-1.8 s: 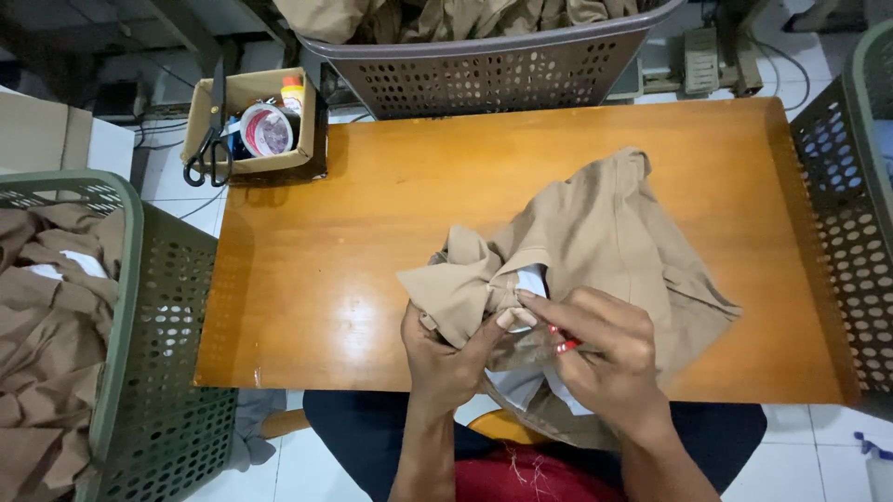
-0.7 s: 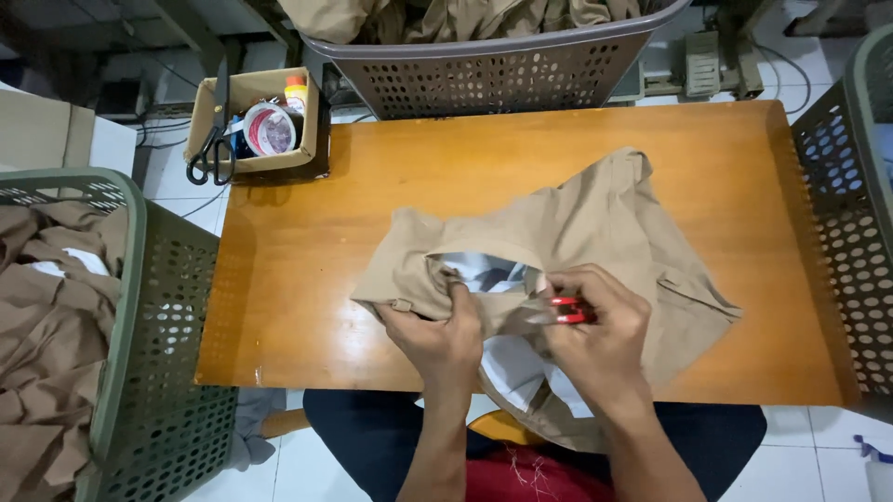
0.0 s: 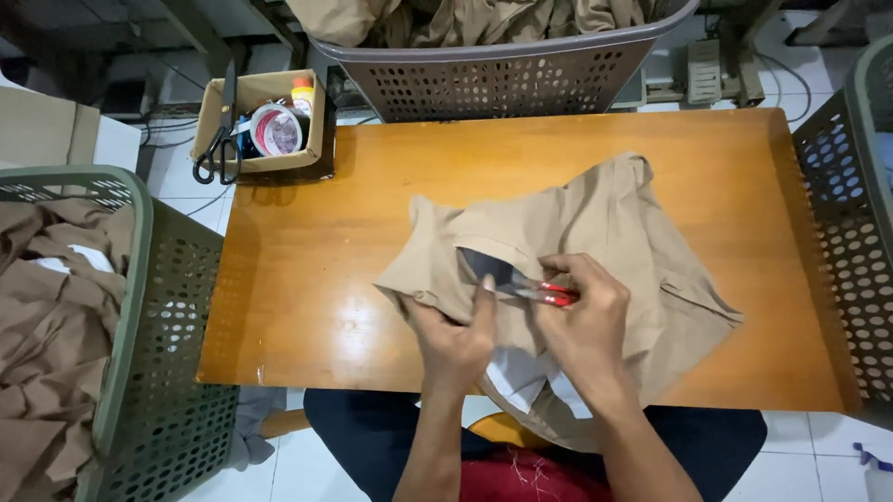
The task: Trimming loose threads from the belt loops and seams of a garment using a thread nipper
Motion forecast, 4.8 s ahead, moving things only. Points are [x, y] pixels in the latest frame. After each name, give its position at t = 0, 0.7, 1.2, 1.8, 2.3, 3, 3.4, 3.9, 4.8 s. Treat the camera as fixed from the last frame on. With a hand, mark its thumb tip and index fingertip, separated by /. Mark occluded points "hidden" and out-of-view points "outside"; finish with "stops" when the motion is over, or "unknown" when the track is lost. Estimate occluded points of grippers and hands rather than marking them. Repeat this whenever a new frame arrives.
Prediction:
tan garment with white pocket lining: [558, 251] [563, 278] [573, 318] [577, 324] [576, 322] [575, 329] [581, 320] [581, 325] [580, 286]
red thread nipper: [541, 293] [573, 305] [609, 294] [650, 293] [688, 298] [617, 322] [655, 305] [653, 321] [624, 336]
left hand: [498, 286]/[427, 250] [529, 365]/[465, 274] [544, 263]/[560, 238] [544, 273]/[547, 256] [565, 266]/[558, 243] [552, 268]/[557, 243] [552, 299]/[558, 284] [544, 288]/[551, 283] [522, 244]/[509, 287]
right hand: [536, 281]/[541, 267] [562, 291]/[550, 273] [604, 308]/[600, 260] [632, 305]/[606, 269] [619, 312]/[635, 274] [571, 319]/[570, 309] [595, 293]/[596, 291] [593, 290]/[593, 290] [572, 310]/[558, 306]

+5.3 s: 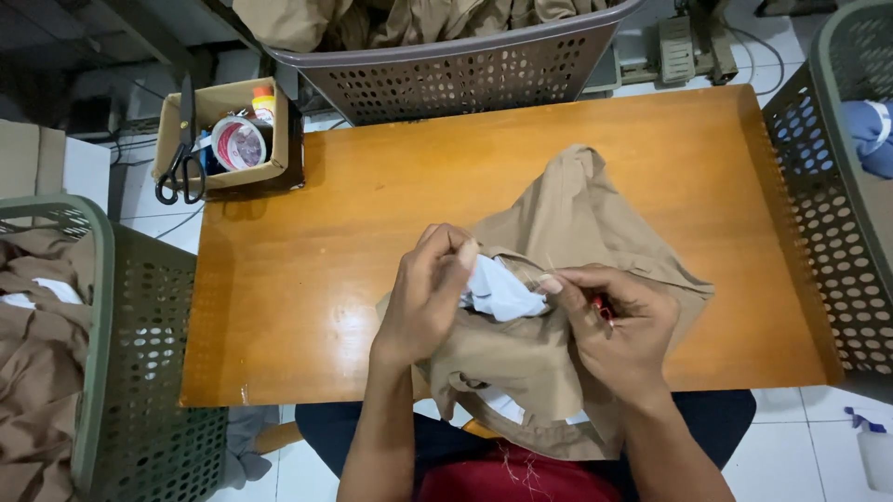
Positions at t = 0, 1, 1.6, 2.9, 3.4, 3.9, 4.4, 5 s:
tan garment with white pocket lining: [547, 307] [549, 314] [544, 304] [542, 304] [536, 293] [533, 291] [533, 286] [530, 284]
red thread nipper: [604, 310] [597, 296] [620, 263] [639, 385] [572, 342] [579, 333] [578, 328] [548, 312]
left hand: [472, 251]/[473, 276] [517, 312]/[474, 276] [490, 309]/[484, 310] [484, 303]/[480, 313] [494, 316]/[499, 303] [495, 320]/[498, 310] [502, 320]/[503, 298] [514, 304]/[514, 277]
right hand: [553, 277]/[553, 279] [536, 280]/[536, 279] [559, 259]/[558, 261] [567, 395]/[563, 363] [522, 328]/[517, 323] [525, 307]/[525, 309] [533, 288]/[530, 294] [561, 327]/[553, 300]

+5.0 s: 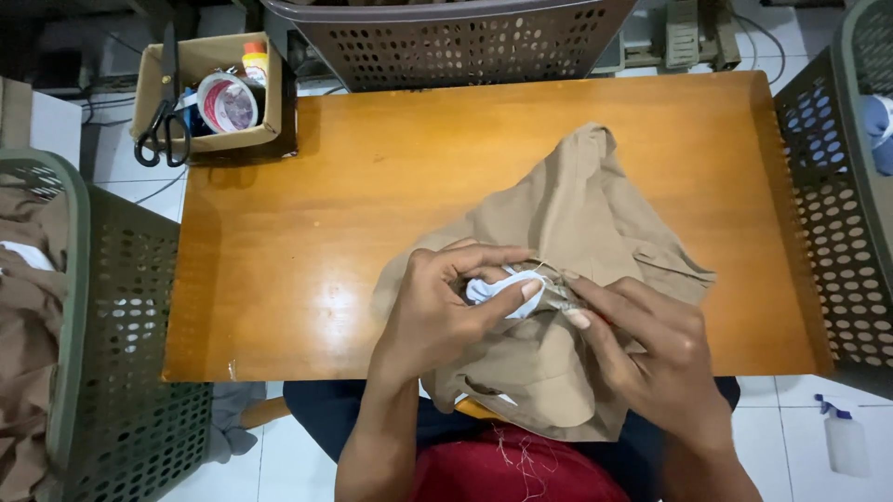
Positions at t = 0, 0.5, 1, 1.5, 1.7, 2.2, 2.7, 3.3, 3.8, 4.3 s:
tan garment with white pocket lining: [551, 265] [551, 261] [550, 258] [549, 302] [547, 300] [543, 288] [537, 268] [537, 265] [545, 316] [557, 307]
red thread nipper: [565, 296] [551, 283] [545, 275] [579, 264] [566, 263] [630, 392] [549, 290] [544, 285] [549, 289] [598, 266]
left hand: [534, 285]/[533, 257] [532, 289]/[535, 262] [537, 288]/[536, 239] [509, 314]/[514, 261] [497, 306]/[507, 267] [485, 310]/[492, 324] [485, 315]/[491, 340] [490, 351]/[496, 349] [519, 296]/[520, 265] [502, 268]/[502, 266]
right hand: [578, 311]/[571, 283] [565, 294]/[555, 273] [565, 290]/[554, 279] [528, 281]/[525, 262] [547, 271]/[529, 260] [598, 434]/[554, 399] [539, 302]/[510, 305] [538, 292]/[542, 294] [537, 288]/[538, 292] [555, 265]/[553, 235]

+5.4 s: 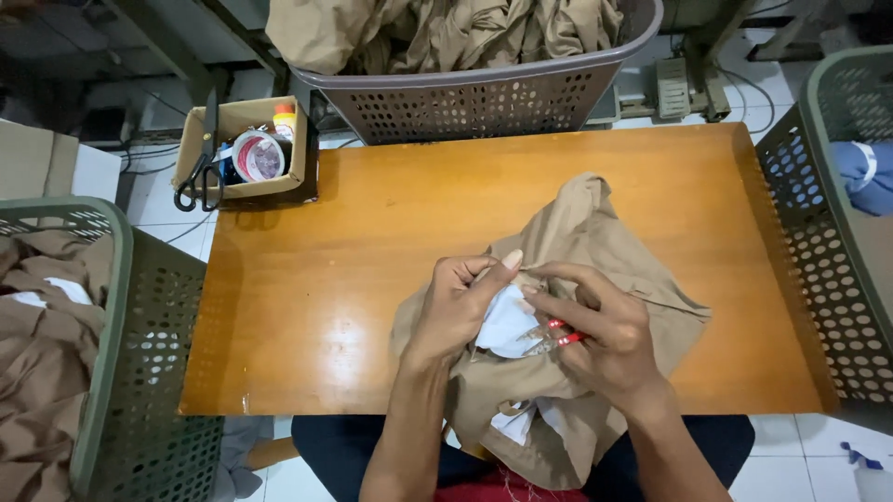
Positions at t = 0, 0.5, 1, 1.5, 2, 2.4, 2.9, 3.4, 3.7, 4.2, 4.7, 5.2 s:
tan garment with white pocket lining: [551, 356] [556, 353] [556, 349] [567, 355] [570, 357] [570, 351] [568, 336] [567, 347] stops
red thread nipper: [554, 335] [575, 309] [564, 308] [585, 319] [587, 320] [589, 315] [618, 342] [564, 316] stops
left hand: [523, 260]/[508, 302] [516, 259]/[506, 292] [534, 314]/[538, 277] [540, 326]/[544, 308] [545, 328]/[544, 312] [543, 324]/[536, 313] [537, 309]/[528, 299] stops
right hand: [545, 310]/[523, 301] [540, 283]/[535, 285] [545, 290]/[547, 290] [544, 313]/[560, 320] [544, 317]/[563, 320] [546, 308]/[556, 315] [575, 356]/[583, 316] [579, 334]/[572, 300] [575, 330]/[566, 302] stops

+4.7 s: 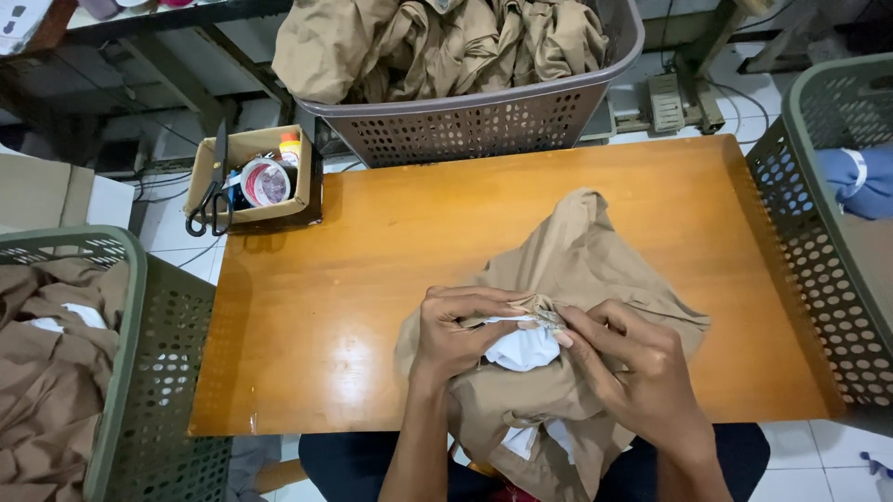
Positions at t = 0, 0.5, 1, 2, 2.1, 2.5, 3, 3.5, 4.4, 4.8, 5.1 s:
tan garment with white pocket lining: [562, 356] [564, 355] [571, 361] [562, 350] [561, 345] [560, 353] [557, 348] [560, 346] [560, 354] [557, 350] [556, 337]
red thread nipper: [553, 319] [554, 322] [592, 313] [622, 319] [629, 434] [596, 322] [592, 319] [589, 318] [575, 326] [573, 312] [578, 323]
left hand: [527, 317]/[522, 311] [530, 322]/[524, 311] [536, 333]/[531, 325] [514, 330]/[509, 274] [518, 329]/[506, 285] [519, 334]/[509, 311] [511, 333]/[508, 298] [501, 314]/[489, 293] [511, 309]/[508, 297] [517, 311]/[514, 287] [511, 304]/[508, 285]
right hand: [566, 338]/[558, 307] [568, 335]/[558, 314] [551, 334]/[546, 279] [568, 319]/[568, 332] [627, 433]/[620, 463] [540, 331]/[535, 306] [549, 313]/[540, 315] [541, 308]/[535, 306] [537, 312]/[535, 305] [541, 294]/[539, 295] [572, 329]/[573, 288]

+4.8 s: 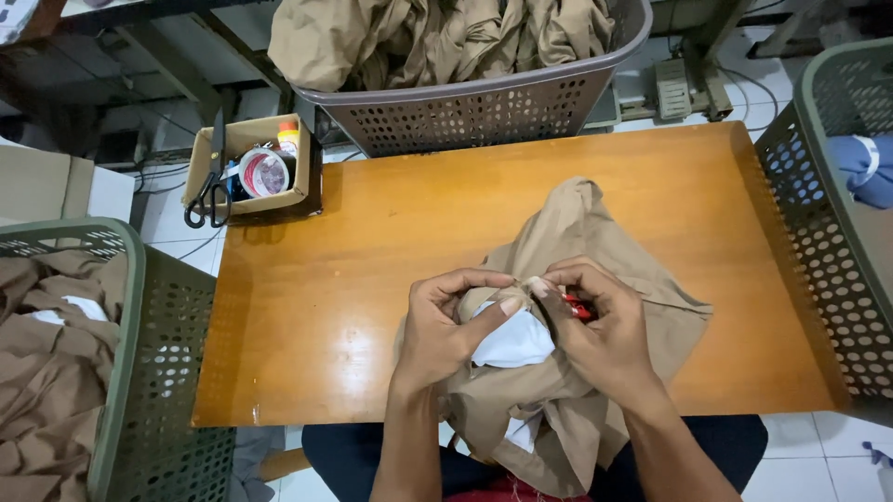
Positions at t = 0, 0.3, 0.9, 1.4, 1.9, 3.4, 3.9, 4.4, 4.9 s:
red thread nipper: [575, 307] [580, 319] [550, 312] [545, 310] [593, 331] [591, 318] [554, 317] [527, 274] [551, 298]
left hand: [518, 306]/[514, 283] [512, 300]/[509, 280] [517, 310]/[519, 279] [518, 311]/[521, 275] [516, 310]/[518, 270] [508, 308]/[512, 282] [475, 319]/[486, 289] [483, 338]/[473, 317] [468, 299]/[471, 313]
right hand: [542, 289]/[540, 290] [574, 325]/[575, 283] [565, 323]/[555, 298] [562, 320]/[551, 305] [558, 338]/[559, 295] [545, 317]/[543, 312] [535, 347]/[558, 314] [540, 268]/[540, 262] [545, 300]/[531, 285]

